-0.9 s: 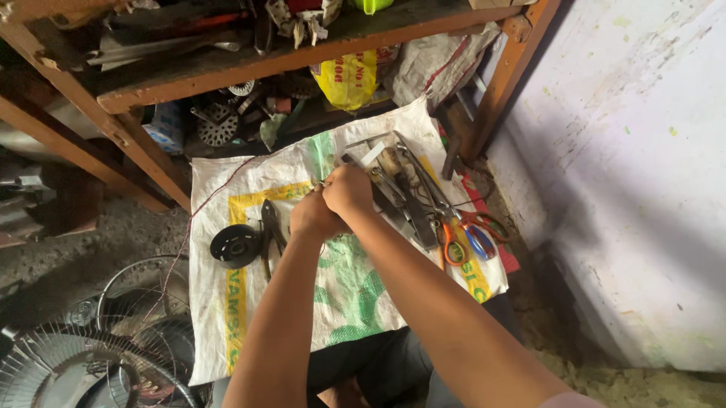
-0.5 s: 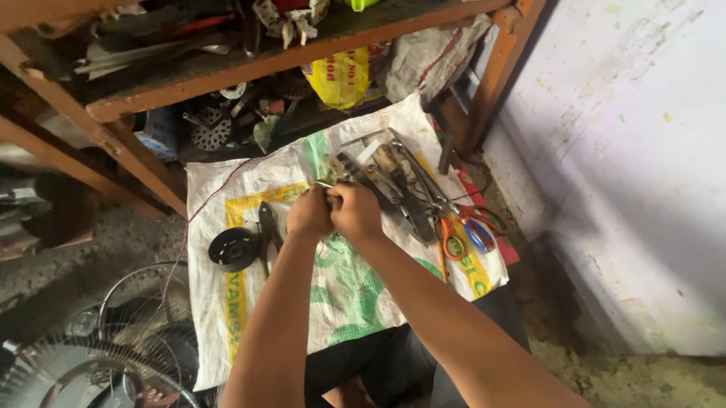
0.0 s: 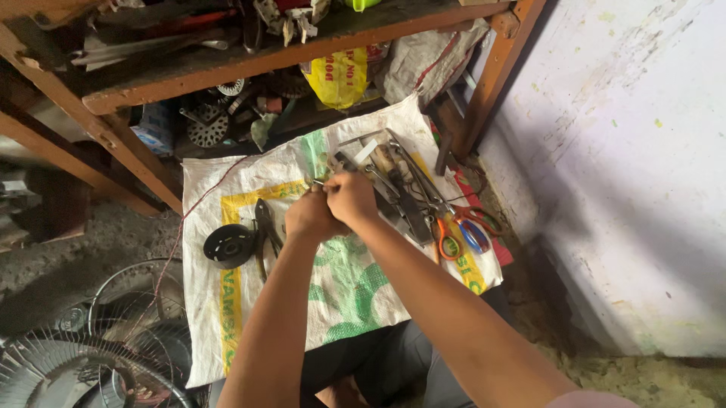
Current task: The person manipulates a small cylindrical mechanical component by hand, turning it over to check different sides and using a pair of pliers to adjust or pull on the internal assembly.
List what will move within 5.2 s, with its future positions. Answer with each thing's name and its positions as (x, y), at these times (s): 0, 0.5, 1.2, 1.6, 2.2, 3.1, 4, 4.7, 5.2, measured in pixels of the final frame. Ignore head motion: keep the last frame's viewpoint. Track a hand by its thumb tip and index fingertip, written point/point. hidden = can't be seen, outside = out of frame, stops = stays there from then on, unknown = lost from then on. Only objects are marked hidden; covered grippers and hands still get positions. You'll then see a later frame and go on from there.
dark cylindrical motor component: (326, 204) (319, 203) (333, 206) (331, 205) (345, 208) (325, 209) (331, 213) (325, 217) (326, 217)
left hand: (347, 233)/(325, 199) (341, 226)/(315, 193) (340, 216)/(321, 197) (350, 229)/(319, 192) (341, 242)/(334, 182) (325, 227)/(310, 206) (327, 232)/(314, 208) (326, 227)/(317, 210) (335, 223)/(317, 210)
right hand: (329, 189)/(327, 187) (324, 187)/(320, 184) (337, 206)/(331, 198) (322, 179)/(321, 177) (355, 198)/(353, 192) (352, 198)/(348, 191) (352, 204)/(349, 194) (337, 217)/(334, 200) (335, 218)/(327, 206)

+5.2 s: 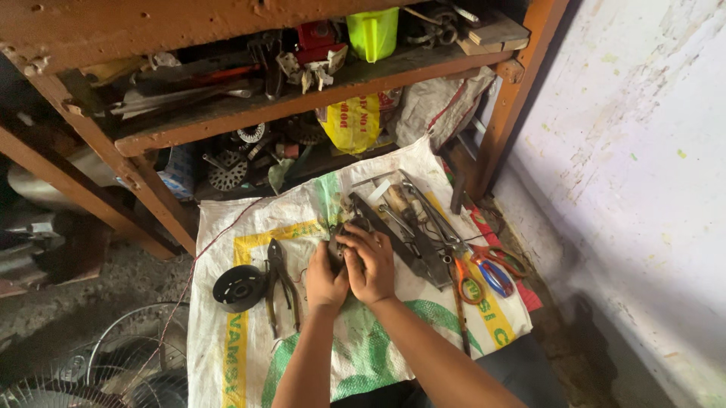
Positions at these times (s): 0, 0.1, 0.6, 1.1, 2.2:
right hand: (347, 249)/(340, 238) (351, 245)/(347, 230) (344, 251)/(346, 235) (352, 245)/(360, 236) (352, 242)/(348, 229)

